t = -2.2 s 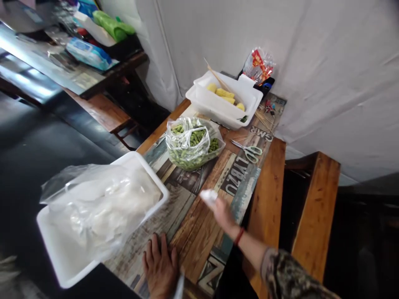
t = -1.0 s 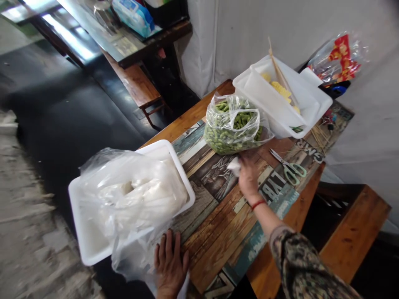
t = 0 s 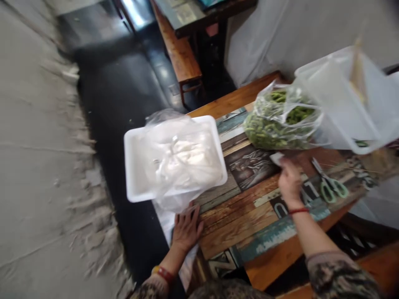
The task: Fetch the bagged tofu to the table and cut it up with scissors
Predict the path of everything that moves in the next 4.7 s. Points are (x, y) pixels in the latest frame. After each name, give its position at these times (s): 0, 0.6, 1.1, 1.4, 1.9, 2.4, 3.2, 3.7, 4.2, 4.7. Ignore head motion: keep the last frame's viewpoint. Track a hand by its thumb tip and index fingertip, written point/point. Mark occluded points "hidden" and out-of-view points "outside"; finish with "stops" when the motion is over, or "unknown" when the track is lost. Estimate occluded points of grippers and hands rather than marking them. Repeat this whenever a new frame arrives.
white tissue: (277, 158) (240, 178) (142, 235) (235, 224) (213, 232) (186, 252) (291, 185) (310, 174) (311, 159) (312, 146)
white plastic tray: (175, 159) (175, 159) (171, 164) (175, 162) (167, 180) (183, 203) (237, 180) (234, 182) stops
large clear plastic bag: (178, 159) (178, 159) (177, 162) (184, 159) (182, 173) (200, 201) (246, 177) stops
left hand: (198, 221)/(197, 205) (136, 220)/(138, 210) (125, 202)/(129, 197) (134, 198)/(138, 190) (148, 231)/(147, 223) (158, 255)/(156, 248) (216, 245)/(201, 227) outside/(343, 262) (341, 273)/(295, 235) (341, 239)/(311, 217)
right hand: (278, 175)/(271, 162) (230, 198)/(226, 185) (145, 240)/(133, 244) (220, 249)/(210, 232) (204, 265)/(197, 254) (192, 282)/(184, 278) (317, 202)/(306, 191) (353, 189)/(340, 181) unknown

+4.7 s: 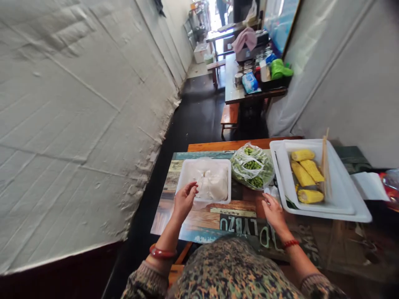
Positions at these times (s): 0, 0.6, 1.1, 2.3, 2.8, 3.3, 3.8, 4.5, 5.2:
large clear plastic bag: (209, 181) (203, 183) (199, 182) (185, 180) (188, 177) (205, 172) (198, 179) (197, 183) (190, 182)
small bag of tofu: hidden (199, 187) (194, 187) (154, 181) (190, 229) (213, 216) (212, 219) (213, 222) (213, 222)
left hand: (196, 187)/(197, 183) (188, 192)/(189, 186) (184, 189)/(188, 188) (169, 188)/(172, 185) (181, 189)/(187, 187) (206, 192)/(210, 179) (181, 181)/(185, 183) (183, 190)/(186, 191) (192, 194)/(189, 184)
right hand: (263, 200)/(261, 193) (208, 196)/(207, 182) (205, 188)/(203, 183) (168, 166)/(171, 179) (197, 211)/(199, 226) (223, 216)/(217, 215) (212, 226)/(209, 230) (222, 188)/(216, 181) (208, 195)/(204, 185)

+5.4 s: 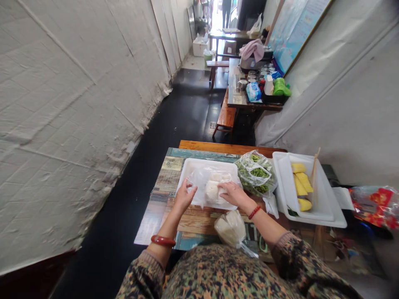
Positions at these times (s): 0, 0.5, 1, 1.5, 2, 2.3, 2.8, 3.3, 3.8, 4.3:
large clear plastic bag: (213, 184) (222, 179) (222, 179) (222, 179) (220, 181) (219, 182) (218, 183) (218, 189) (231, 189) (237, 190)
small bag of tofu: (214, 191) (217, 193) (215, 199) (218, 200) (216, 203) (215, 204) (216, 205) (240, 217) (279, 218) (256, 211)
left hand: (196, 188)/(190, 179) (191, 184)/(188, 176) (210, 196)/(214, 187) (206, 197)/(208, 196) (204, 196)/(208, 195) (202, 197)/(207, 197) (201, 197)/(205, 197) (198, 194)/(201, 193) (197, 184)/(199, 181) (200, 185)/(201, 181)
right hand: (222, 195)/(218, 188) (221, 195)/(221, 191) (224, 196)/(222, 195) (224, 190)/(219, 189) (224, 194)/(225, 198) (223, 196)/(225, 201) (227, 199)/(230, 206) (253, 207)/(253, 214) (294, 217)/(293, 222) (257, 214)/(256, 220)

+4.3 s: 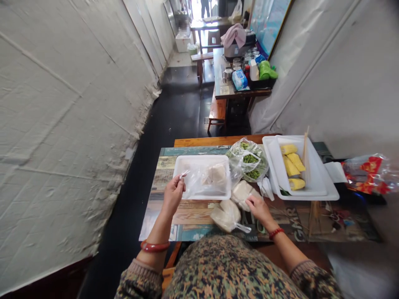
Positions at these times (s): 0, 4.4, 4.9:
white plastic tray: (201, 177) (194, 159) (204, 164)
large clear plastic bag: (209, 177) hidden (207, 241)
small bag of tofu: (216, 175) hidden (188, 218)
left hand: (185, 179)/(187, 175) (195, 179)/(195, 176) (184, 224)/(185, 211)

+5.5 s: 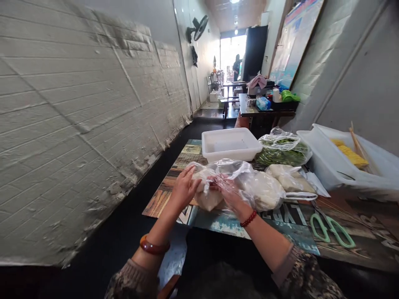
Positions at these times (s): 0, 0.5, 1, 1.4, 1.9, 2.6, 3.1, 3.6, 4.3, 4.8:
large clear plastic bag: (226, 183) (233, 180) (231, 166) stops
small bag of tofu: (210, 193) (214, 193) (213, 195) (213, 191) (215, 191) (219, 189) (215, 190) stops
left hand: (201, 181)/(199, 169) (200, 189)/(201, 184) (200, 190)/(205, 181) (199, 190)/(202, 179) (203, 182)/(205, 185) (211, 184)/(210, 187) (210, 185)/(208, 189) (208, 183)/(206, 187) (208, 188)/(209, 190) (208, 188)/(207, 189)
right hand: (212, 176)/(209, 176) (213, 172)/(213, 172) (221, 191)/(212, 184) (206, 167)/(204, 171) (214, 178)/(211, 175) (219, 171)/(215, 179) (212, 184)/(209, 185) (212, 184)/(210, 187) stops

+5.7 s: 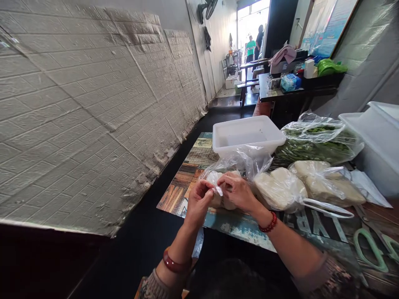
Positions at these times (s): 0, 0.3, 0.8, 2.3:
right hand: (221, 188)/(217, 188) (222, 188)/(220, 188) (220, 186)/(218, 187) (222, 186)/(213, 179)

